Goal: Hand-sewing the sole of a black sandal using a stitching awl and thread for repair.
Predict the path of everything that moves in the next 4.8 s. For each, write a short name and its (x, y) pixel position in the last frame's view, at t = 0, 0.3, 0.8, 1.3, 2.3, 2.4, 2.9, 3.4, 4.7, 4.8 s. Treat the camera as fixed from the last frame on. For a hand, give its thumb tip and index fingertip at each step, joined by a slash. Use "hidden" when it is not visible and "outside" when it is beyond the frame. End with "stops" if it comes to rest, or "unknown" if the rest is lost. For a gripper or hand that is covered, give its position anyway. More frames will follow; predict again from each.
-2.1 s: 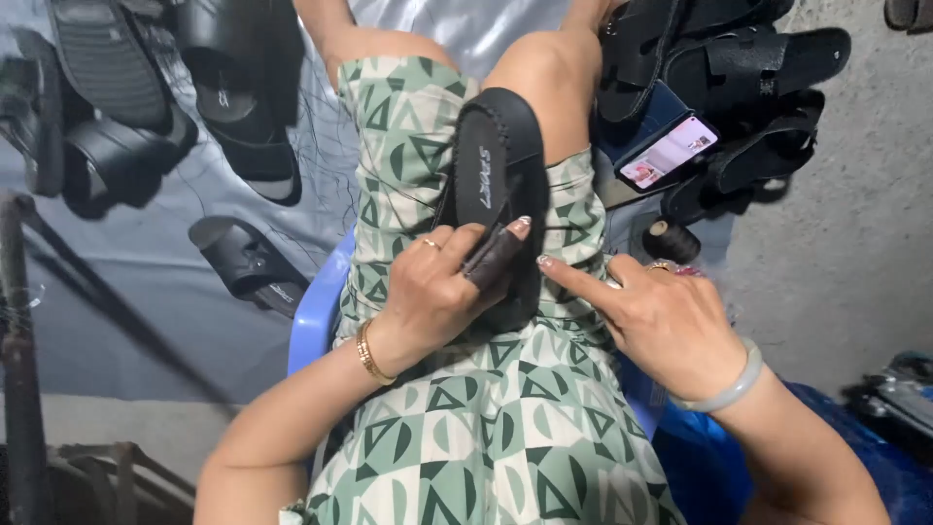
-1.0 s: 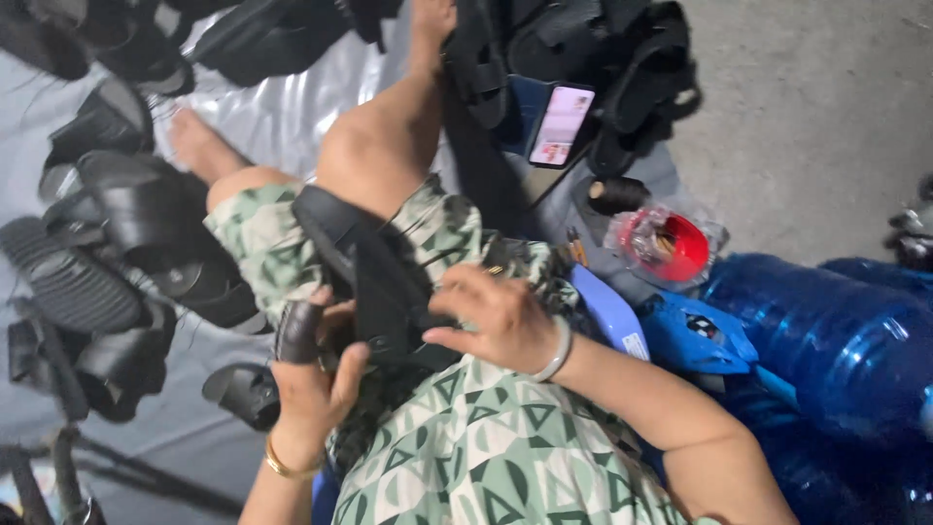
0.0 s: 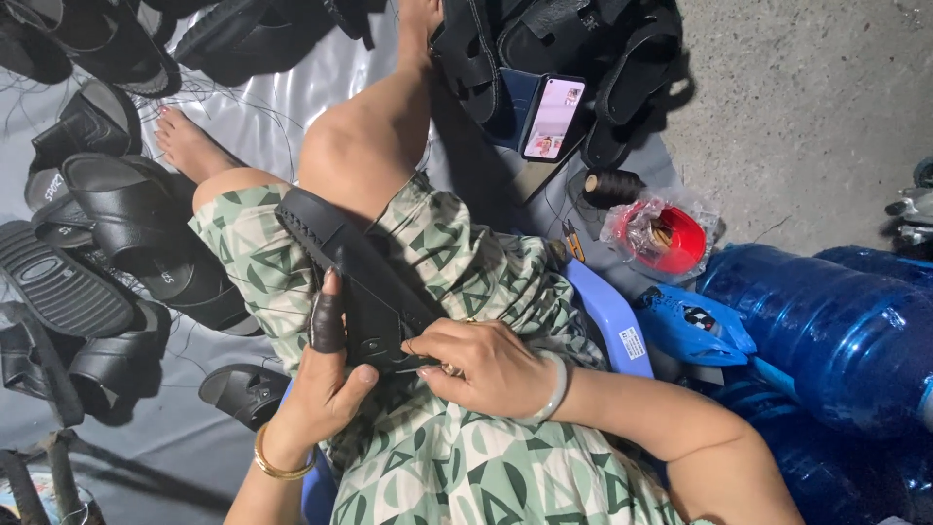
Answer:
black SPORT sandal: (362, 281) (364, 280) (366, 277) (376, 279) (362, 275) (362, 275) (362, 275) (382, 264) (380, 271) (377, 273)
wooden-handled stitching awl: (449, 367) (445, 382) (481, 357) (468, 327) (441, 267) (430, 270) (425, 266) (472, 304) hidden hidden
left hand: (370, 369)/(330, 281) (357, 360)/(330, 277) (330, 327)/(334, 289) (346, 321)/(335, 322) (102, 276)/(139, 300) (116, 240)/(144, 273) (118, 218)/(144, 252) (396, 344)/(365, 358) (299, 327)/(300, 355) (306, 394)/(308, 377)
right hand: (424, 371)/(406, 346) (421, 405)/(393, 366) (448, 383)/(425, 328) (623, 159)/(612, 144) (404, 289)/(423, 300) (401, 274)/(415, 289) (387, 275)/(416, 281) (489, 305)/(415, 313) (424, 337)/(385, 310) (426, 335)/(385, 308)

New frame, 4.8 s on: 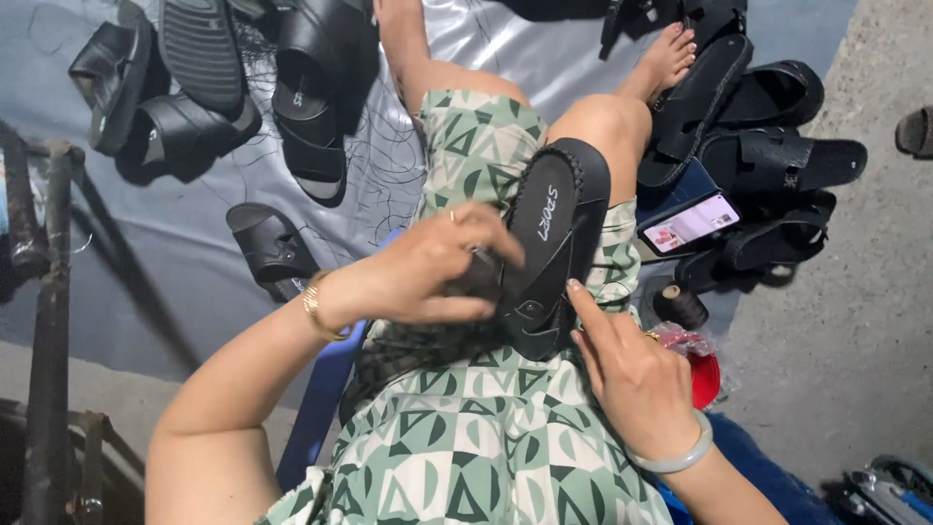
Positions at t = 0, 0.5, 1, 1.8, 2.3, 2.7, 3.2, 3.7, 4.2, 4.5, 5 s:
black SPORT sandal: (551, 248) (543, 244) (543, 244) (538, 243) stops
wooden-handled stitching awl: hidden hidden (637, 317) (688, 330) (631, 322) (629, 327) (627, 332) (709, 291) (667, 308) (639, 320) (628, 315)
black sewing thread: hidden (600, 263) (619, 284) (620, 301) (609, 293) (480, 207) (481, 203) (439, 197) hidden hidden hidden
left hand: (495, 312)/(486, 295) (517, 288)/(494, 270) (526, 284)/(542, 269) (517, 279)/(531, 264) (498, 231)/(494, 231) (447, 176)/(442, 176) (400, 103)/(413, 126) (369, 123)/(360, 113) (527, 301)/(516, 300) (511, 291)/(504, 299) (511, 291)/(504, 300)
right hand: (581, 330)/(575, 287) (576, 323)/(572, 284) (628, 341)/(585, 289) (720, 360)/(675, 306) (595, 319)/(604, 306) (720, 380)/(741, 387) (596, 321)/(591, 312) (681, 276)/(666, 275) (632, 341)/(615, 296) (616, 336)/(589, 298) (607, 331)/(583, 294)

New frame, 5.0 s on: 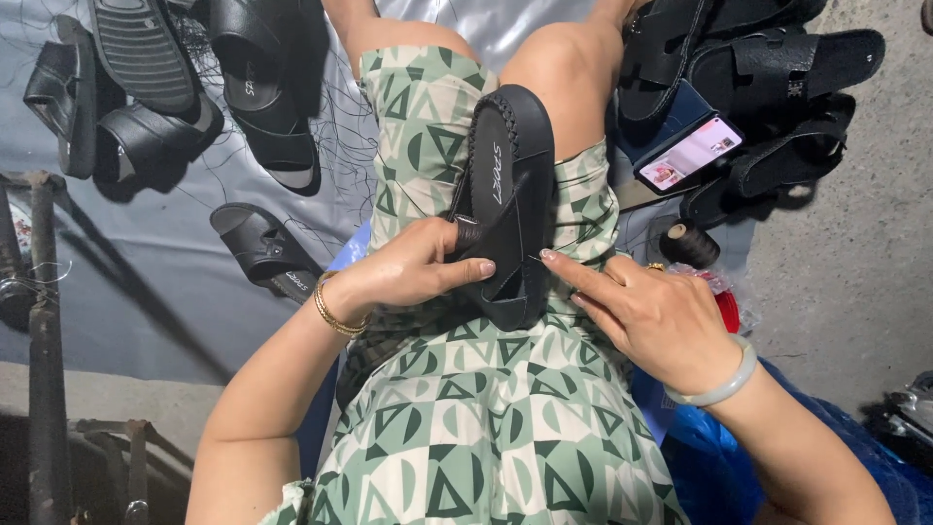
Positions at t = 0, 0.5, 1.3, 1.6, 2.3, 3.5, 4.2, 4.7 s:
black SPORT sandal: (506, 207) (506, 207) (508, 204) (508, 205) (524, 210) (519, 204) (482, 194) (521, 200)
wooden-handled stitching awl: (598, 277) (596, 277) (601, 289) hidden hidden (620, 271) (628, 279) (636, 287)
left hand: (477, 266)/(473, 275) (479, 265)/(468, 279) (498, 269)/(466, 278) (500, 306)/(465, 307) (544, 318)/(549, 274) (560, 329)/(562, 323) (510, 291)/(502, 290) (454, 319)/(454, 310)
right hand: (577, 297)/(547, 260) (577, 296)/(545, 261) (621, 306)/(547, 254) (583, 308)/(555, 257) (608, 286)/(579, 261) (596, 280)/(580, 264) (585, 292)/(573, 264) (658, 395)/(627, 370)

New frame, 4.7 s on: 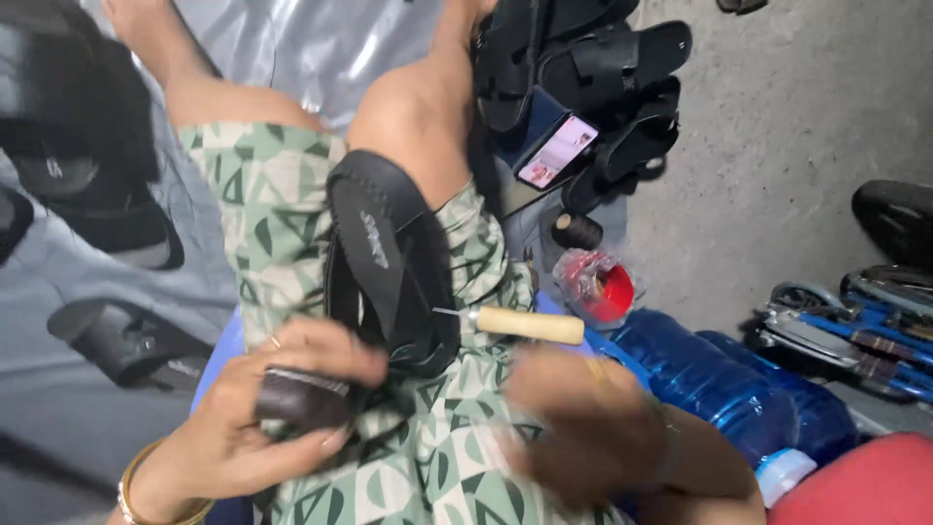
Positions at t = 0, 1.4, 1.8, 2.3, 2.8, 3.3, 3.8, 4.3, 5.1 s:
wooden-handled stitching awl: (522, 324) (484, 295) (530, 291) (545, 280) (539, 285) (533, 290) (528, 294) (540, 261) (492, 329)
black sewing thread: hidden (456, 257) (471, 274) (484, 271) (460, 279) (485, 252) (476, 284) (482, 274) hidden
left hand: (346, 415)/(346, 401) (377, 330)/(367, 325) (382, 317)/(370, 312) (328, 300)/(313, 296) (325, 295)/(314, 300) (221, 290)/(234, 306) (115, 155)/(137, 190) (92, 174)/(97, 173) (403, 333)/(360, 360)
right hand: (561, 428)/(531, 408) (444, 319)/(414, 294) (548, 298)/(466, 271) (515, 287)/(517, 281) (480, 284)/(481, 288) (616, 226)/(609, 206) (484, 299)/(507, 308) (514, 275)/(518, 250) (500, 323)/(438, 302)

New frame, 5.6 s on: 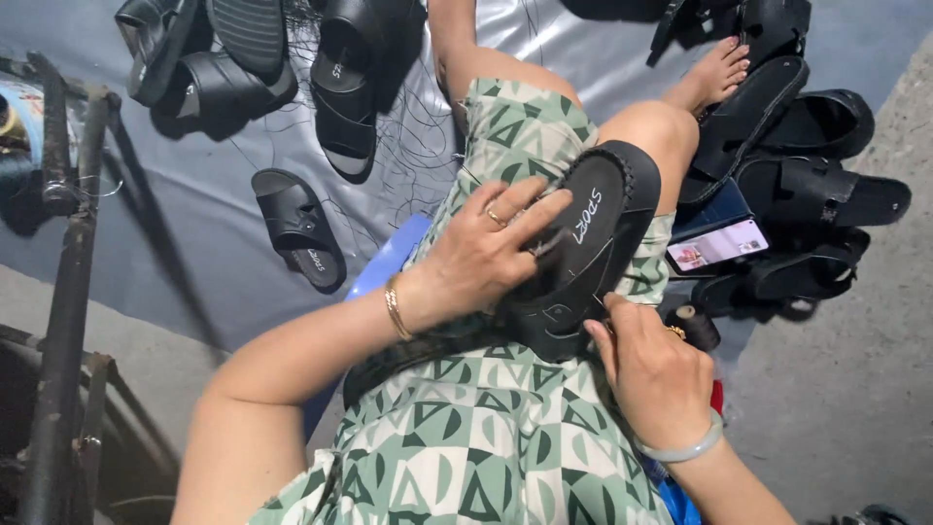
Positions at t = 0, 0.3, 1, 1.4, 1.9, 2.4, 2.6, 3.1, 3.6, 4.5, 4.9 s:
black SPORT sandal: (580, 248) (591, 249) (591, 253) (579, 244) (561, 247) (561, 247) (561, 247) (561, 247) (569, 244) (582, 243) (600, 251)
wooden-handled stitching awl: (608, 312) (613, 319) (667, 332) (658, 392) (629, 339) (667, 336) (683, 335) (751, 312) (667, 325) (650, 319) (643, 317)
black sewing thread: hidden hidden hidden (631, 348) (623, 311) (522, 198) (514, 189) hidden hidden hidden hidden
left hand: (544, 238)/(561, 240) (524, 305)/(530, 305) (545, 280)/(543, 273) (536, 262)/(528, 257) (513, 268)/(507, 263) (432, 114)/(450, 134) (434, 77)/(439, 106) (455, 111)/(453, 87) (570, 299)/(528, 298) (600, 356)/(564, 347) (594, 349)/(585, 363)
right hand: (591, 321)/(614, 301) (599, 320)/(614, 307) (658, 356)/(630, 298) (678, 393)/(655, 382) (623, 330)/(619, 324) (661, 328)/(664, 304) (647, 318)/(648, 332) (715, 304)/(728, 285) (638, 341)/(626, 300) (645, 340)/(620, 287) (640, 322)/(627, 302)

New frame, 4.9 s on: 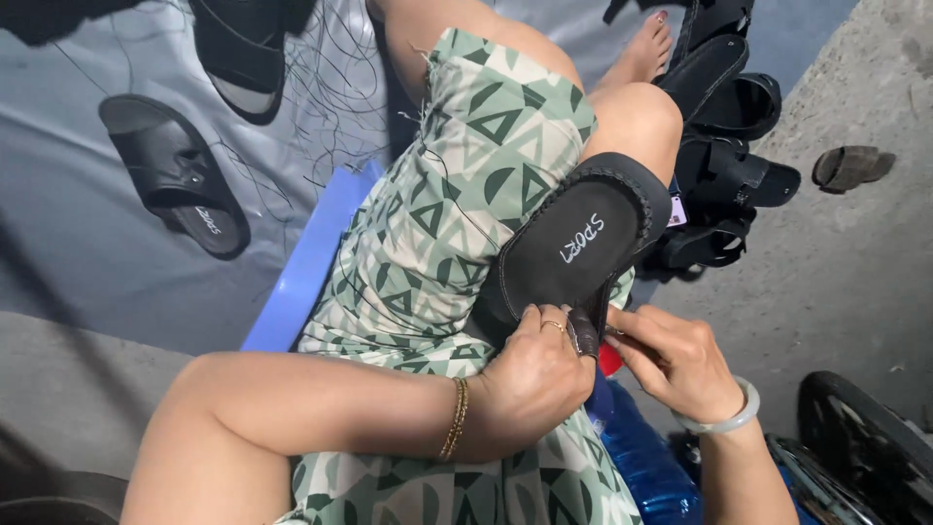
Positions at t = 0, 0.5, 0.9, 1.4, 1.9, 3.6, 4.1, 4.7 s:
black SPORT sandal: (571, 252) (573, 250) (571, 246) (573, 246) (585, 250) (550, 249) stops
wooden-handled stitching awl: (620, 334) (623, 334) (613, 332) hidden hidden hidden (626, 326) (637, 350)
black sewing thread: hidden hidden hidden hidden hidden (526, 237) (562, 183) hidden
left hand: (566, 361)/(556, 374) (568, 360)/(556, 374) (578, 358)/(555, 372) (571, 351)/(520, 357) (552, 315)/(532, 321) (449, 176)/(439, 190) (543, 40)/(508, 77) (574, 329)/(574, 289)
right hand: (615, 338)/(605, 317) (617, 339)/(607, 318) (605, 338)/(603, 318) (594, 332)/(615, 292) (605, 334)/(625, 294) (756, 303)/(752, 281) (612, 306)/(619, 328) (605, 355)/(603, 319)

